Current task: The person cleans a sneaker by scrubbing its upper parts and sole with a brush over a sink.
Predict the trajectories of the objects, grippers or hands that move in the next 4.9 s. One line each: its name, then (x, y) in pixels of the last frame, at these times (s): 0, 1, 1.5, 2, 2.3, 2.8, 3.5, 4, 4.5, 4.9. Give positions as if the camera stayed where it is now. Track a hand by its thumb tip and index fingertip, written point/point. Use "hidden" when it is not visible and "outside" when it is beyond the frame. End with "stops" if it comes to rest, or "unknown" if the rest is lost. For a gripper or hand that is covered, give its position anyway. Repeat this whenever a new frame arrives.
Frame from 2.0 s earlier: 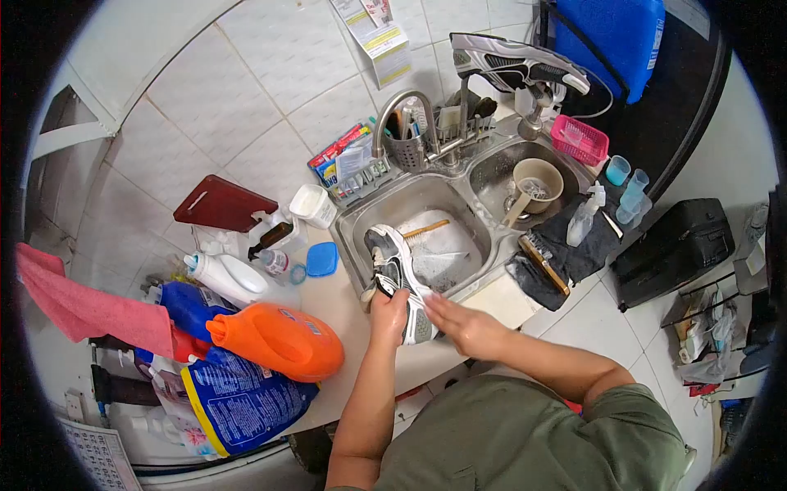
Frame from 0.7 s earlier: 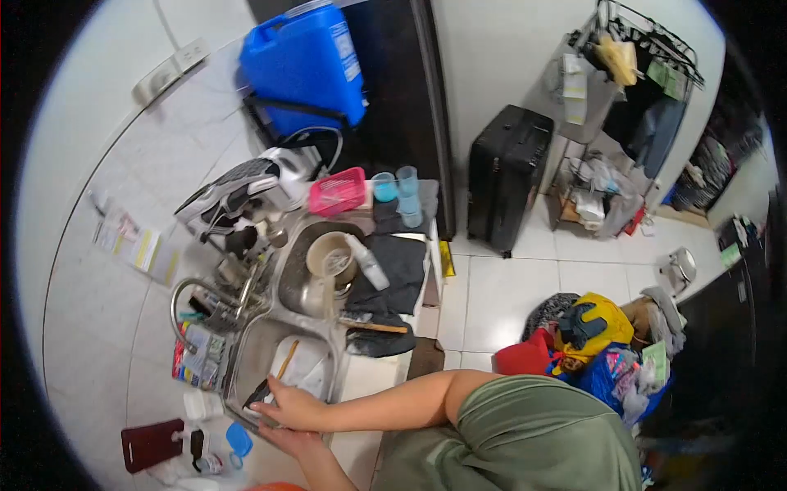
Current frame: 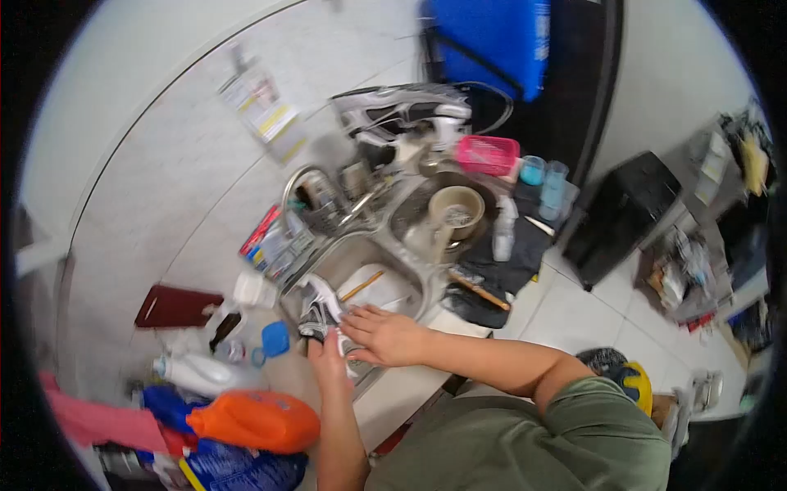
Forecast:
gray, black and white sneaker: (322, 314) (325, 353) (332, 360) (338, 365) (335, 361) (339, 366) (339, 358) (341, 357) (339, 359) (332, 360)
wooden-handled scrub brush with white bristles: (362, 287) (354, 295) (339, 283) (340, 302) (347, 286) (352, 329) (356, 321) (358, 309) (360, 316) (353, 322)
left hand: (331, 330)/(329, 320) (333, 366)/(329, 369) (331, 378)/(327, 387) (333, 382)/(328, 396) (331, 378)/(330, 396) (335, 377)/(335, 391) (336, 370)/(334, 389) (339, 370)/(337, 390) (335, 370)/(336, 390) (326, 369)/(335, 384)
right hand: (354, 357)/(345, 328) (363, 296)/(361, 290) (336, 279)/(340, 277) (334, 297)/(343, 295) (336, 283)/(347, 284) (340, 323)/(347, 322) (341, 315)/(349, 317) (352, 314)/(356, 313) (350, 304)/(353, 305) (347, 306)/(354, 312)

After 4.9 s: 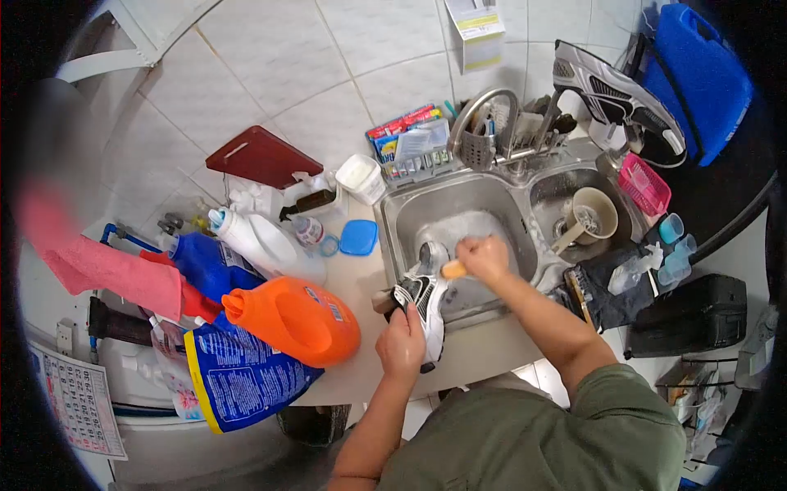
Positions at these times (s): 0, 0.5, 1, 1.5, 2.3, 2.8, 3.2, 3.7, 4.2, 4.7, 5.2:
gray, black and white sneaker: (423, 298) (423, 294) (426, 298) (425, 297) (440, 294) (444, 287) (444, 297) (448, 296) (411, 289) stops
wooden-handled scrub brush with white bristles: (459, 268) (445, 310) (451, 301) (447, 309) (469, 301) (460, 331) (478, 290) (498, 277) (460, 299) (481, 314) (463, 289)
left hand: (413, 306)/(409, 324) (414, 305)/(411, 322) (412, 311)/(410, 328) (412, 306)/(411, 320) (438, 300)/(426, 316) (441, 297)/(431, 312) (436, 297)/(427, 315) (444, 307)/(435, 320) (452, 314)/(441, 321) (453, 310)/(444, 317) (456, 315)/(448, 323)
right hand: (460, 248)/(462, 257) (449, 268)/(455, 276) (447, 284)/(451, 292) (447, 285)/(451, 290) (460, 294)/(466, 297) (467, 281)/(469, 286) (479, 267)/(481, 271) (498, 255)/(509, 270) (466, 324)/(464, 287) (486, 337)/(483, 304) (466, 304)/(461, 271)

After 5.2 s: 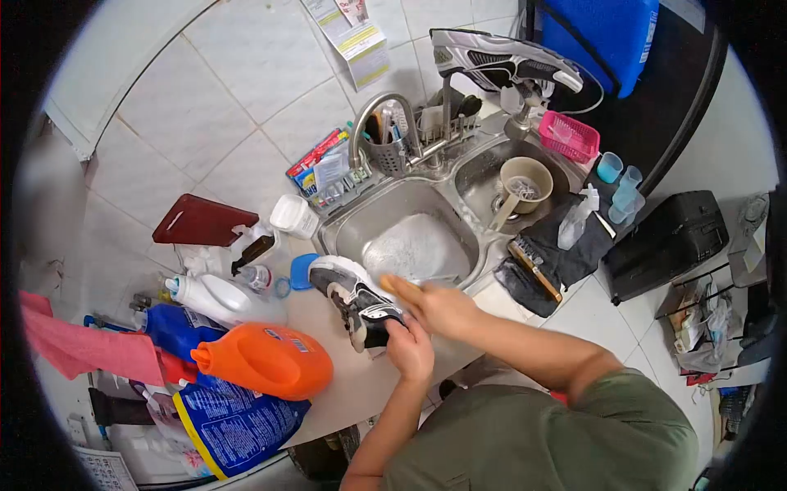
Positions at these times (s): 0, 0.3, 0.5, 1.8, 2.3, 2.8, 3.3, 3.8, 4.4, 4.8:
gray, black and white sneaker: (359, 302) (371, 305) (364, 300) (394, 321) (398, 315) (396, 314) (392, 310) (391, 309) (387, 310) (386, 303)
wooden-handled scrub brush with white bristles: (402, 291) (461, 294) (390, 290) (422, 293) (439, 247) (433, 270) (423, 272) (424, 274) (416, 268) (404, 330)
left hand: (406, 317)/(403, 327) (395, 319)/(391, 325) (405, 319)/(401, 323) (384, 344)/(378, 343) (388, 344)/(380, 344) (386, 339)/(379, 337) (381, 319)/(376, 337) (380, 317)/(377, 335) (374, 319)/(375, 336) (371, 316)/(374, 331)
right hand: (410, 303)/(395, 275) (465, 318)/(451, 290) (407, 312)/(392, 282) (438, 295)/(417, 272) (446, 259)/(429, 234) (450, 283)/(432, 263) (436, 288)/(420, 260) (435, 286)/(421, 261) (425, 298)/(411, 274) (419, 346)/(396, 322)

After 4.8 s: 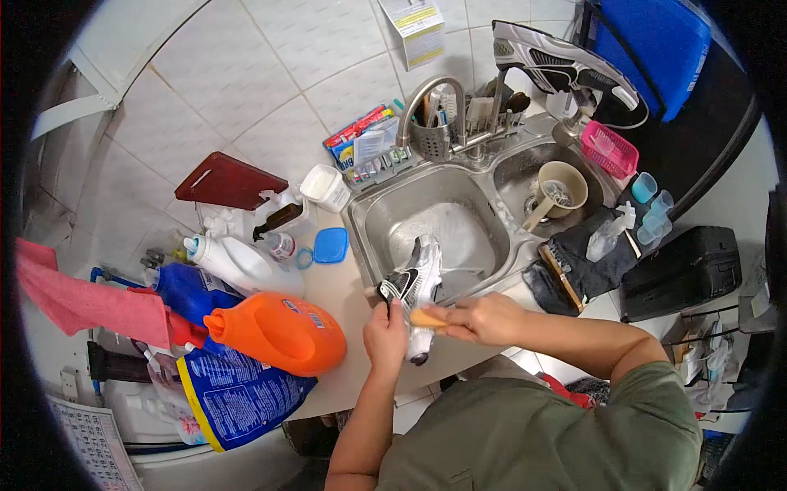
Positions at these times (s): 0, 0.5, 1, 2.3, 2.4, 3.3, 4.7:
gray, black and white sneaker: (414, 288) (426, 260) (427, 246) (405, 237) (405, 240) (412, 270) (400, 264)
wooden-handled scrub brush with white bristles: (432, 319) (500, 277) (500, 265) (445, 216) (447, 248) (471, 266) (433, 262)
left hand: (397, 300)/(397, 316) (417, 255)/(428, 248) (420, 236)/(432, 227) (409, 233)/(401, 216) (386, 225)/(391, 212) (361, 243)/(373, 226) (364, 243)/(381, 226)
right hand: (445, 338)/(425, 311) (502, 296)/(510, 264) (496, 282)/(503, 249) (448, 241)/(455, 201) (448, 260)/(451, 225) (462, 284)/(465, 254) (439, 280)/(439, 249)

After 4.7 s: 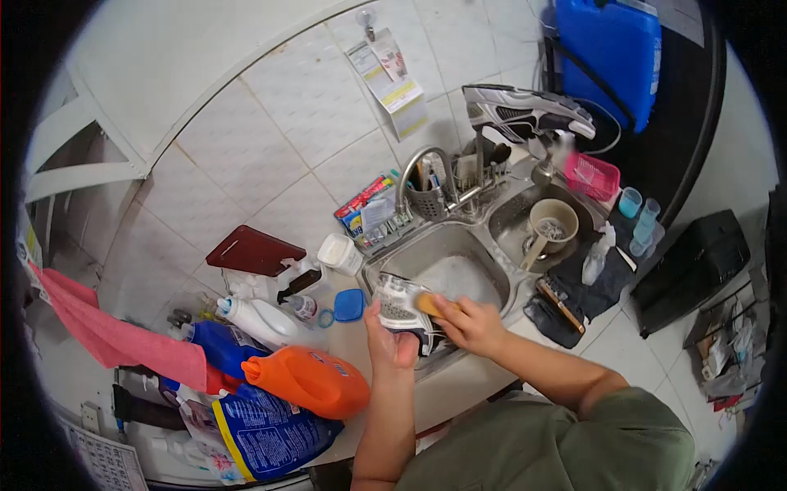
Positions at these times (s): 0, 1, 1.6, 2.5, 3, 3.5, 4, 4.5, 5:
gray, black and white sneaker: (407, 312) (413, 326) (415, 352) (416, 368) (409, 384) (411, 374) (413, 371) (411, 370) (413, 363)
wooden-handled scrub brush with white bristles: (434, 307) (482, 298) (457, 296) (456, 292) (406, 357) (417, 330) (426, 317) (426, 321) (449, 297)
left hand: (375, 297)/(389, 281) (353, 326)/(362, 307) (465, 368)/(453, 351) (436, 366)/(434, 358) (443, 364)/(443, 362) (441, 360)/(438, 351) (437, 364)/(438, 357) (435, 361)/(436, 357) (436, 361)/(433, 352)
right hand: (442, 322)/(437, 295) (467, 327)/(483, 287) (464, 328)/(451, 289) (453, 281)/(459, 289) (400, 337)/(408, 338) (412, 311)/(418, 315) (422, 300)/(426, 302) (422, 304)/(425, 307) (446, 288)/(448, 292)

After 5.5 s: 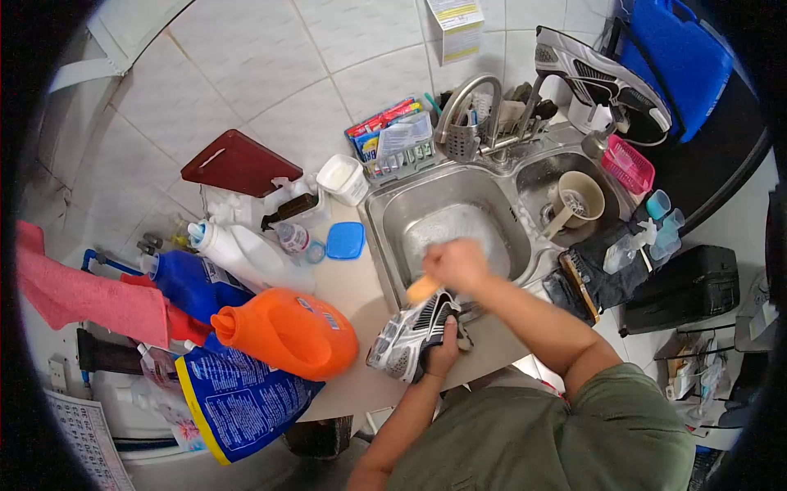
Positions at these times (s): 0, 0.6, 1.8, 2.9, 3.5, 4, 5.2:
gray, black and white sneaker: (413, 334) (412, 330) (411, 315) (411, 327) (415, 316) stops
wooden-handled scrub brush with white bristles: (427, 286) (438, 275) (471, 236) (426, 272) (450, 242) (457, 245) (465, 243)
left hand: (453, 319)/(448, 310) (453, 322)/(452, 318) (435, 319)/(436, 315) (449, 313)/(446, 305) (442, 311)/(444, 308) (442, 308)/(441, 301) (434, 311)/(433, 302)
right hand: (427, 262)/(434, 267) (440, 255)/(444, 258) (480, 227)/(480, 230) (425, 253)/(428, 254) (453, 228)/(459, 228) (457, 233)/(457, 236) (469, 220)/(476, 225)

